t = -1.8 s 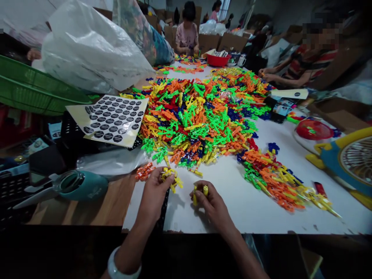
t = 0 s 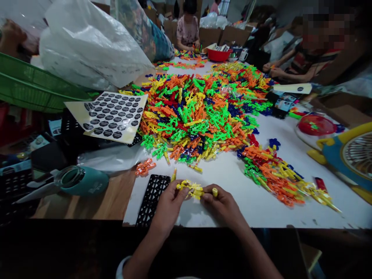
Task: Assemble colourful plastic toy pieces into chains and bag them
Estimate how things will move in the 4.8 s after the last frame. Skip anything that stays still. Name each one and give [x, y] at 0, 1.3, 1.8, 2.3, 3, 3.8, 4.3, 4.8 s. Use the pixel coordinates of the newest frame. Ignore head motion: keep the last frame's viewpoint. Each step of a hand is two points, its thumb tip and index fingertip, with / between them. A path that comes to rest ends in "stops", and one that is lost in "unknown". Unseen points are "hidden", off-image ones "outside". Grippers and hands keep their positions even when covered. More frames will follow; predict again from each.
yellow plastic toy figure: [189, 189] [233, 161] [233, 161] [233, 161] [233, 161] [233, 161] hidden hidden
orange plastic toy figure: [145, 167] [175, 185] [179, 185] [221, 177] [223, 163] stops
green plastic toy figure: hidden hidden hidden hidden [159, 158] [175, 176] [231, 159] [231, 159]
green plastic toy figure: hidden hidden hidden hidden hidden [149, 141] [147, 139] [159, 153]
yellow plastic peg: [215, 192] [182, 187] [185, 187] hidden hidden hidden hidden hidden
yellow plastic peg: hidden hidden hidden hidden [185, 176] [184, 184] hidden hidden
left hand: [185, 184]/[185, 181] [180, 189]/[183, 185] [181, 190]/[186, 185] [174, 162]/[176, 155] [162, 156]/[160, 155] [180, 176]/[176, 174] [157, 147]/[155, 140] [158, 158]/[160, 154]
right hand: [208, 191]/[206, 192] [192, 194]/[183, 186] [192, 191]/[186, 184] [234, 176]/[231, 173] [187, 182]/[186, 181] [187, 188]/[185, 189] [217, 174]/[213, 166] [199, 176]/[199, 176]

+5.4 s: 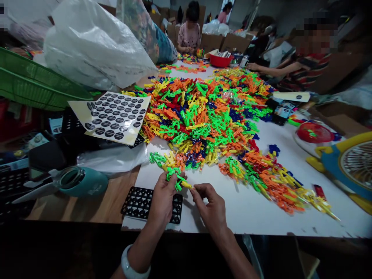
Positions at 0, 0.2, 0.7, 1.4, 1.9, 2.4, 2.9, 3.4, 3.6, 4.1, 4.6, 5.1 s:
green plastic toy figure: [175, 177] [177, 178] [181, 180] [206, 180] [220, 181] [225, 184] stops
orange plastic toy figure: hidden hidden hidden hidden hidden hidden hidden [175, 165] [177, 173] [182, 179] [186, 182] [222, 166]
yellow plastic peg: hidden hidden hidden hidden hidden hidden hidden [193, 172] [189, 189] [190, 189] [191, 191] [232, 176]
yellow plastic peg: hidden hidden hidden hidden hidden hidden hidden [198, 172] [199, 192] [199, 195] [203, 194] [247, 185]
yellow plastic peg: hidden hidden hidden hidden hidden hidden hidden [200, 177] [204, 198] [203, 202] [207, 202] [249, 192]
left hand: [178, 174]/[178, 173] [179, 175]/[179, 173] [182, 178]/[181, 175] [186, 172]/[189, 160] [181, 163]/[183, 156] [183, 160]/[186, 158] [176, 153]/[181, 154] [178, 163]/[177, 163] [180, 170]/[179, 170] [184, 179]/[185, 176] [186, 184]/[184, 179] [184, 170]/[180, 162]
right hand: [193, 191]/[193, 190] [193, 191]/[193, 192] [192, 189]/[192, 195] [204, 165]/[205, 154] [214, 175]/[209, 168] [217, 169]/[209, 167] [209, 168]/[204, 164] [193, 177]/[194, 177] [192, 192]/[195, 195] [193, 195]/[195, 200] [193, 194]/[196, 199] [235, 182]/[234, 179]

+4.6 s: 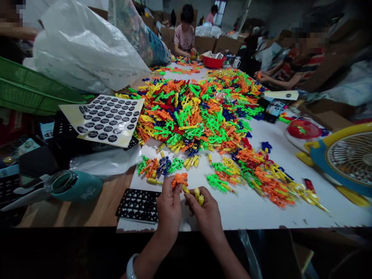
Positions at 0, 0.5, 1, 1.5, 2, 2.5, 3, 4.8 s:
orange plastic toy figure: [180, 181] [215, 164] hidden hidden hidden hidden hidden hidden
dark blue plastic toy figure: [164, 165] [164, 165] [168, 163] [176, 178] [179, 180] [209, 173] [233, 168] [233, 168]
yellow plastic peg: [185, 190] [224, 173] hidden hidden hidden hidden hidden hidden
yellow plastic peg: [197, 192] [239, 181] [190, 185] [182, 189] [182, 188] hidden hidden hidden
yellow plastic peg: [201, 199] [241, 188] [199, 194] [195, 197] [195, 193] [194, 183] [194, 174] hidden
left hand: [180, 182]/[178, 178] [179, 169]/[175, 162] [170, 163]/[169, 158] [176, 176]/[173, 172] [178, 177]/[176, 174] [179, 170]/[182, 160] [172, 161]/[172, 161] unknown
right hand: [187, 193]/[190, 197] [227, 178]/[227, 176] [188, 190]/[186, 186] [182, 192]/[183, 198] [183, 189]/[185, 199] [222, 160]/[222, 158] [196, 176]/[195, 176] unknown

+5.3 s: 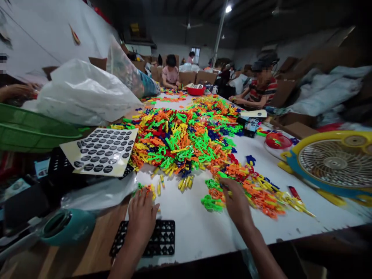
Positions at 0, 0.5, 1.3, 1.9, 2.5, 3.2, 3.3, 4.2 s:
orange plastic toy figure: [148, 190] [148, 190] [148, 189] [164, 204] [168, 207] hidden hidden hidden
green plastic toy figure: [139, 188] [139, 188] [139, 188] [139, 188] [139, 188] [139, 193] [140, 193] [162, 204]
yellow plastic peg: hidden hidden [190, 179] [176, 216] [178, 216] hidden hidden hidden
yellow plastic peg: hidden hidden hidden [185, 219] [191, 214] [216, 193] [194, 198] [172, 221]
yellow plastic peg: hidden hidden hidden [190, 226] [195, 222] [219, 202] [198, 206] [187, 229]
left hand: [154, 203]/[153, 192] [153, 204]/[153, 194] [151, 191]/[149, 188] [167, 202]/[166, 197] [169, 209]/[166, 204] [142, 197]/[131, 195] [144, 198]/[134, 194] [165, 201]/[164, 197]
right hand: [223, 187]/[218, 181] [194, 189]/[190, 187] [191, 183]/[191, 182] [179, 221]/[185, 227] [180, 217]/[183, 223] [210, 195]/[210, 190] [192, 201]/[193, 197] [173, 224]/[176, 226]

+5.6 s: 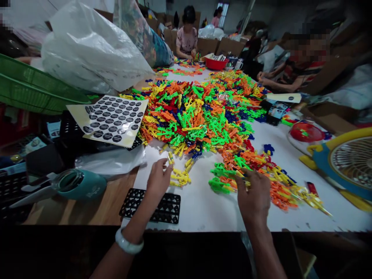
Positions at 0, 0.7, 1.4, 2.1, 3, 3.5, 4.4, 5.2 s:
yellow plastic toy figure: [181, 177] [186, 166] [180, 180] [178, 184] [230, 171] hidden hidden hidden
dark blue plastic toy figure: hidden hidden hidden hidden [194, 152] [192, 155] [188, 161] [168, 174]
yellow plastic peg: [247, 184] [204, 180] [184, 191] [182, 189] hidden hidden hidden hidden
left hand: [173, 165]/[170, 161] [183, 170]/[183, 170] [182, 180]/[184, 174] [180, 188]/[180, 176] [176, 179]/[176, 170] [176, 174]/[176, 163] [187, 166]/[184, 159] [170, 171]/[170, 171]
right hand: [232, 176]/[232, 172] [201, 182]/[199, 176] [182, 195]/[189, 177] [185, 191]/[188, 182] [223, 173]/[227, 164] [187, 174]/[183, 163] [227, 171]/[219, 164] [190, 184]/[188, 184]

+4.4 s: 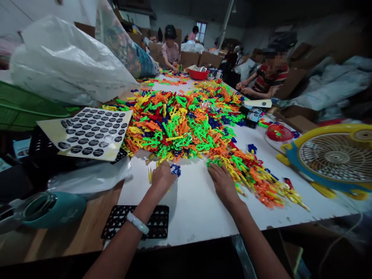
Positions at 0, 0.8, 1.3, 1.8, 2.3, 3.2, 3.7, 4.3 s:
dark blue plastic toy figure: [175, 170] [153, 186] [160, 192] [156, 192] [160, 191] [165, 196] [180, 183] hidden
yellow plastic peg: hidden [174, 190] [171, 198] [168, 199] [171, 197] [172, 201] [191, 192] hidden
left hand: [175, 175]/[171, 168] [155, 183]/[156, 183] [164, 194]/[164, 190] [157, 193]/[157, 189] [162, 194]/[161, 190] [166, 200]/[166, 193] [171, 189]/[169, 183] [175, 156]/[182, 152]
right hand: [213, 176]/[206, 169] [177, 194]/[175, 194] [174, 204]/[172, 204] [172, 203]/[170, 204] [174, 202]/[172, 201] [175, 205]/[173, 206] [195, 194]/[197, 194] [164, 188]/[155, 183]

